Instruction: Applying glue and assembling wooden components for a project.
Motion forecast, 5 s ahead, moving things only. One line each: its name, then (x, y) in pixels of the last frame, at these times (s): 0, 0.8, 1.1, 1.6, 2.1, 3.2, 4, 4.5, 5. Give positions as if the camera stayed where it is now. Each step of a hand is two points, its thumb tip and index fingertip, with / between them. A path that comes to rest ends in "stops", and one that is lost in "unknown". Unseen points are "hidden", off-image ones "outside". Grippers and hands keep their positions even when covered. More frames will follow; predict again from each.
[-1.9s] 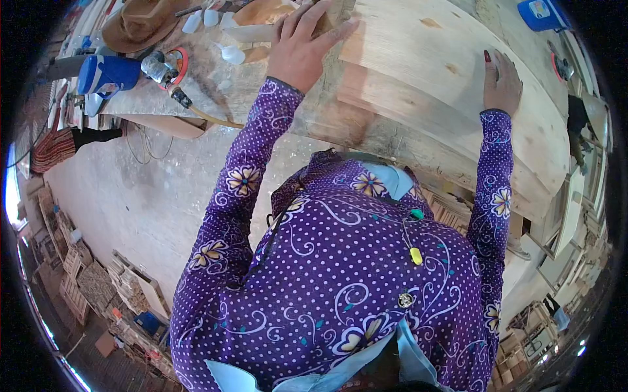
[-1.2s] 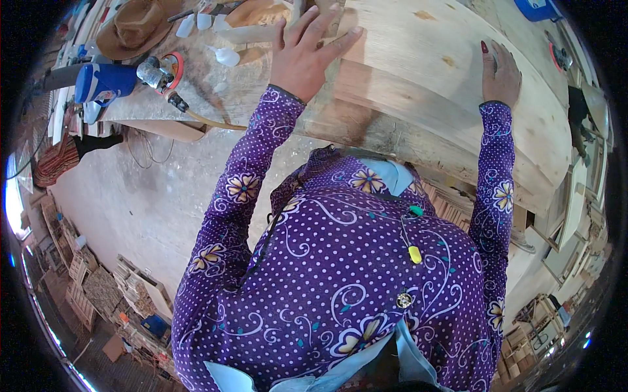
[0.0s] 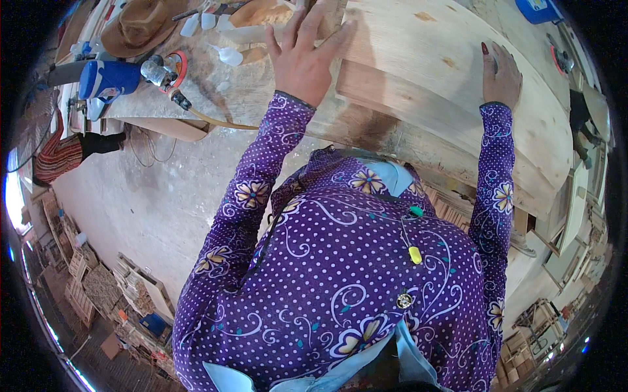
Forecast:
small white glue bottle: (230, 57) (230, 57) (230, 57) (230, 57) (230, 57) (230, 57) (230, 57) (230, 57) (279, 47)
left hand: (325, 51)/(352, 26) (271, 15)/(267, 13) (299, 5)/(296, 4) (355, 37)/(355, 33) (324, 31)/(341, 22) (348, 60)/(373, 41) (336, 39)/(346, 29) (236, 63)/(207, 56) (290, 56)/(274, 41)

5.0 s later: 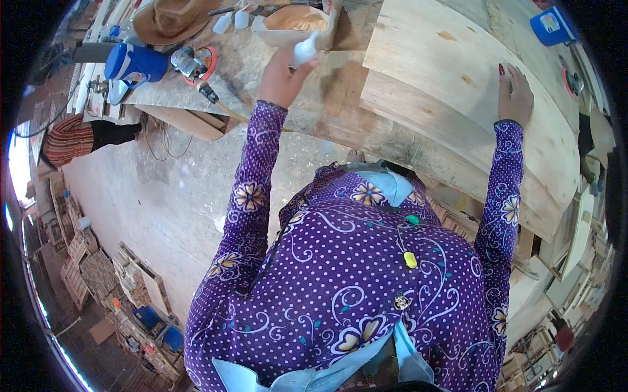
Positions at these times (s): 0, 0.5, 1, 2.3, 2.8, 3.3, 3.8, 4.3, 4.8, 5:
small white glue bottle: (305, 51) (337, 45) (344, 49) (336, 47) (333, 48) (333, 50) (336, 59) stops
left hand: (314, 61)/(300, 45) (351, 44)/(333, 41) (361, 47)/(341, 43) (356, 46)/(331, 45) (355, 46)/(329, 44) (355, 46)/(328, 45) (356, 55)/(331, 53) (359, 57)/(333, 53) stops

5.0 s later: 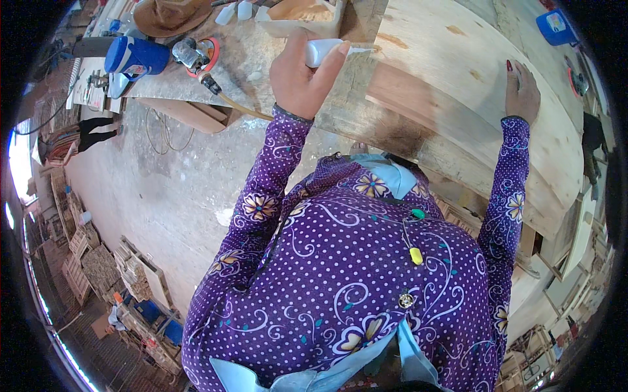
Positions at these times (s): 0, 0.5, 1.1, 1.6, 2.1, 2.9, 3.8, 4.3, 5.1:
small white glue bottle: (323, 52) (316, 53) (263, 57) (221, 57) (221, 58) (191, 71) stops
left hand: (345, 49)/(323, 47) (335, 49)/(318, 43) (263, 65)/(253, 55) (231, 59)/(213, 53) (233, 56)/(207, 54) (303, 107)/(296, 93) (379, 146)/(375, 145) (414, 146)/(404, 153) (408, 154)/(388, 153)
right hand: (512, 69)/(518, 60) (512, 69)/(518, 60) (507, 73)/(513, 68) (494, 72)/(503, 68) (491, 69)/(500, 66) (478, 63)/(491, 53) (405, 157)/(397, 138) (426, 149)/(424, 143) (419, 149)/(414, 144)

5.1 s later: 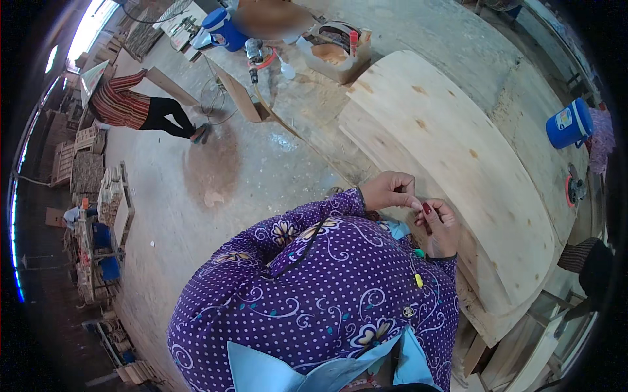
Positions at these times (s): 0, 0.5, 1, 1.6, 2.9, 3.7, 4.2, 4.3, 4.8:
left hand: (417, 205)/(403, 201) (427, 214)/(414, 207) (428, 215)/(416, 200) (424, 210)/(412, 196) (391, 178)/(399, 179) (410, 191)/(401, 183) (409, 198)/(400, 188) (409, 201)/(399, 190) (421, 176)/(416, 175)
right hand: (425, 206)/(422, 203) (436, 217)/(433, 212) (437, 217)/(436, 214) (435, 211)/(435, 209) (411, 194)/(411, 183) (424, 208)/(420, 191) (428, 209)/(423, 192) (428, 210)/(421, 193) (456, 208)/(457, 198)

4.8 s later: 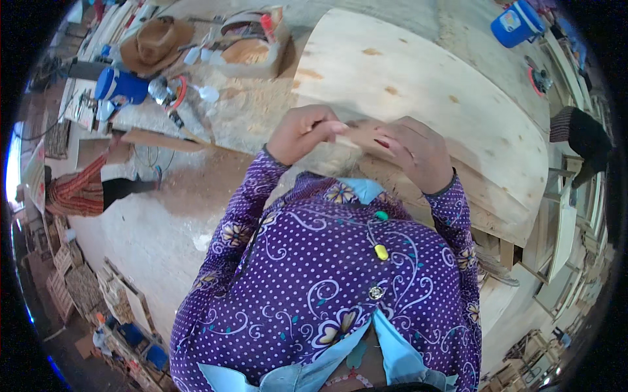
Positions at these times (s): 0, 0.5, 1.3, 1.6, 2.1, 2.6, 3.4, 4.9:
curved plywood panel with knots: (432, 101) (432, 101) (429, 123) (447, 111) (482, 65) (492, 59) (472, 48) (459, 53)
left hand: (342, 131)/(337, 132) (284, 14)/(282, 6) (250, 17)/(258, 3) outside outside outside outside outside
right hand: (390, 143)/(386, 134) (554, 172)/(552, 166) (550, 172)/(547, 179) (556, 185)/(557, 179) (583, 193)/(578, 183) (574, 185)/(573, 182) (572, 192)/(574, 182) (587, 153)/(587, 148)

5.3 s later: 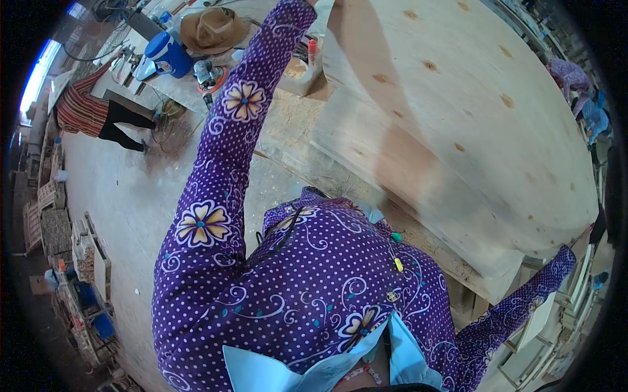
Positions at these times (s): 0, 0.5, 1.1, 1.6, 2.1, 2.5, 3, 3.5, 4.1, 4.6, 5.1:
curved plywood panel with knots: (481, 122) (430, 129) (453, 149) (455, 182) (428, 165) (411, 156) (417, 151) (426, 135) stops
left hand: outside (241, 20)/(266, 11) (264, 28)/(301, 37) (246, 39)/(271, 49) (258, 69)/(262, 69) (269, 135)/(265, 124) (287, 144)/(281, 139) (263, 81)/(260, 80) (296, 72)/(293, 70) (344, 86)/(339, 82) (334, 90)/(357, 88)
right hand: (585, 222)/(589, 220) (574, 287)/(574, 285) (544, 293)/(537, 287) (533, 261)/(528, 255) (483, 274)/(494, 276) (473, 266)/(485, 269) (493, 274)/(492, 276) (505, 294)/(507, 291) (385, 212)/(394, 171) (421, 206)/(411, 170) (428, 214)/(415, 172)

